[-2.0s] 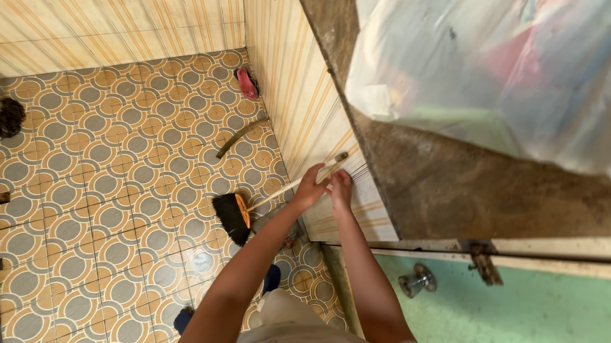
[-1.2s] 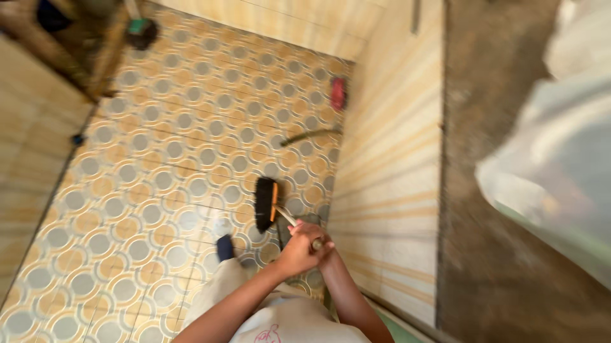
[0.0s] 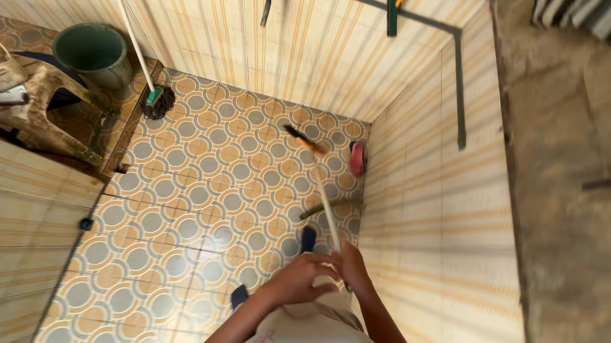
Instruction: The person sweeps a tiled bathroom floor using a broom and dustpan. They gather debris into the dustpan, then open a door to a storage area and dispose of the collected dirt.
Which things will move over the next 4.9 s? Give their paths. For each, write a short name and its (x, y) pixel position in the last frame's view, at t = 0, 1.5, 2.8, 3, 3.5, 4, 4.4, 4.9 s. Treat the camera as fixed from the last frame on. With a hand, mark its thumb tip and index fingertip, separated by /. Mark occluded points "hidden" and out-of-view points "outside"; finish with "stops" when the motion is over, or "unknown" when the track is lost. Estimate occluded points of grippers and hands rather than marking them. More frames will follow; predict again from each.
broom with black bristles and white handle: (324, 195) (342, 170) (274, 172) (310, 129) (319, 91) (295, 109) (305, 60) (296, 77)
left hand: (333, 291)/(335, 282) (344, 184)/(343, 185) (313, 166)/(314, 167) (317, 149)/(317, 151) (330, 89)/(330, 91) (354, 74)/(336, 49) (370, 38)/(362, 31) (336, 64)/(337, 83)
right hand: (332, 254)/(338, 257) (370, 207)/(371, 204) (352, 191)/(345, 182) (370, 156)/(364, 150) (335, 101)/(336, 102) (319, 111)/(321, 111) (330, 62)/(336, 65) (299, 95)/(303, 98)

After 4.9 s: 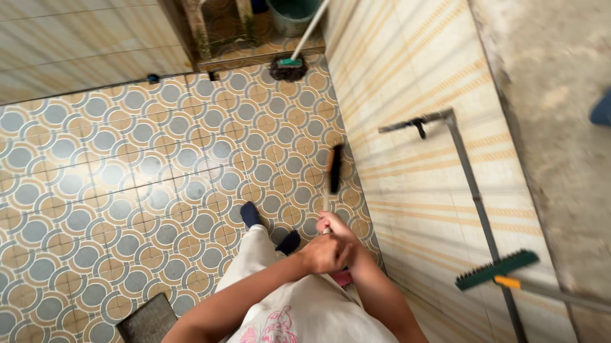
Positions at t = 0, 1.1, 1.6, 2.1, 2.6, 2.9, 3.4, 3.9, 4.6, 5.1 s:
broom with black bristles and white handle: (327, 203) (266, 166) (298, 117) (304, 82) (239, 113) (262, 76) (196, 177) (315, 157) (165, 215) (220, 196)
left hand: (351, 250)/(331, 261) (253, 164)/(255, 165) (247, 134)/(248, 135) (267, 110)/(268, 113) (250, 109)/(252, 111) (243, 129)/(244, 131) (214, 181)/(218, 181) (204, 209)/(209, 209) (171, 234)/(176, 231) (232, 215)/(234, 212)
right hand: (319, 211)/(319, 217) (276, 183)/(279, 192) (315, 131)/(315, 141) (302, 96)/(302, 101) (279, 117)/(288, 126) (279, 92)/(287, 100) (237, 172)/(254, 175) (329, 167)/(335, 177) (200, 210)/(212, 213) (239, 164)/(240, 167)

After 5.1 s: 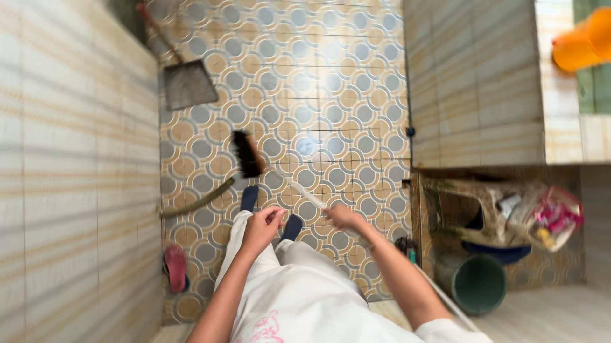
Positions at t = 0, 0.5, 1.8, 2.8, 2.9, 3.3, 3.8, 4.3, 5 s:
broom with black bristles and white handle: (298, 189) (285, 203) (209, 195) (178, 182) (177, 187) (243, 147) (181, 178) (274, 167) (309, 96)
left hand: (281, 215)/(283, 215) (266, 223)/(269, 222) (223, 209)/(228, 207) (186, 184)/(193, 184) (186, 184)/(193, 183) (183, 187)/(191, 188) (191, 181)/(197, 182) (195, 185)/(202, 186) (243, 141)/(245, 144)
right hand: (325, 214)/(321, 213) (317, 229)/(327, 238) (249, 218)/(257, 230) (220, 214)/(229, 226) (217, 215)/(227, 224) (249, 176)/(258, 188) (216, 214)/(226, 224) (286, 207)/(288, 222) (322, 125)/(317, 133)

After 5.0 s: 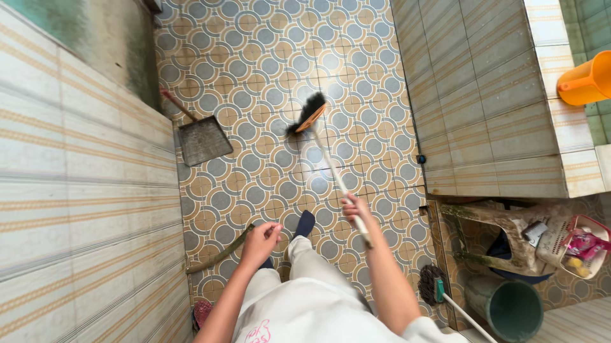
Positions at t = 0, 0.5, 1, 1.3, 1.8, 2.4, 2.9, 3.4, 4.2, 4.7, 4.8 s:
broom with black bristles and white handle: (330, 165) (353, 189) (392, 164) (402, 161) (332, 107) (289, 92) (220, 77) (315, 56) (282, 25) outside outside
left hand: (279, 227)/(280, 228) (311, 198)/(311, 199) (326, 186)/(328, 188) (321, 175)/(321, 176) (294, 120)/(295, 123) (262, 106)/(266, 110) (243, 111)/(246, 113) (267, 62)/(269, 66) (250, 25)/(253, 30) outside outside
right hand: (347, 190)/(343, 200) (359, 205)/(361, 213) (402, 196)/(400, 209) (397, 179)/(394, 186) (350, 140)/(348, 150) (305, 117)/(307, 125) (247, 87)/(251, 99) (333, 75)/(338, 88) (299, 45)/(303, 56) outside/(220, 12) outside/(218, 5)

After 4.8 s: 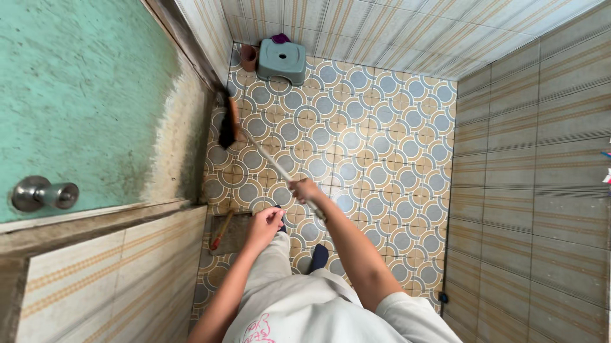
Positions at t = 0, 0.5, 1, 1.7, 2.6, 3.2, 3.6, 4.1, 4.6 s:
broom with black bristles and white handle: (268, 157) (346, 194) (271, 130) (282, 110) (357, 75) (374, 70) (367, 92) (380, 88) (405, 93)
left hand: (281, 214)/(284, 214) (273, 200)/(277, 201) (268, 189)/(271, 190) (288, 142)/(289, 145) (322, 109)/(322, 113) (325, 63)/(326, 68) (329, 49)/(330, 55) (340, 47)/(339, 53) (367, 44)/(365, 50)
right hand: (289, 182)/(290, 191) (358, 225)/(355, 236) (293, 153)/(293, 165) (306, 132)/(305, 143) (362, 106)/(356, 108) (372, 102)/(361, 105) (363, 123)/(354, 124) (367, 117)/(355, 123) (395, 118)/(384, 121)

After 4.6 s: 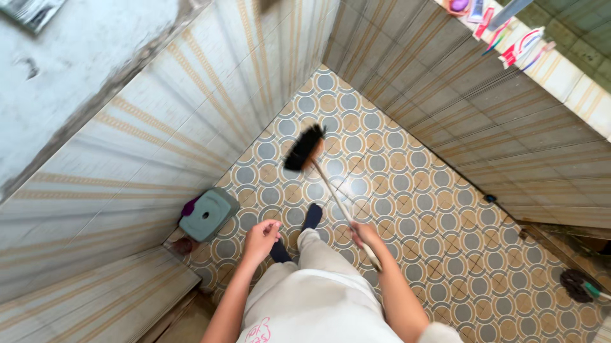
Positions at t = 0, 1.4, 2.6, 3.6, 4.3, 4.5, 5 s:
broom with black bristles and white handle: (333, 192) (355, 127) (358, 168) (343, 265) (328, 286) (351, 303) (370, 169)
left hand: (279, 224)/(281, 223) (339, 136)/(339, 139) (347, 135)/(346, 139) (316, 199)/(316, 203) (321, 209)/(319, 211) (325, 207)/(324, 209) (366, 182)/(364, 185)
right hand: (350, 219)/(347, 232) (360, 161)/(357, 179) (341, 196)/(334, 204) (319, 278)/(312, 285) (314, 307)/(307, 318) (328, 319)/(320, 328) (346, 197)/(338, 207)

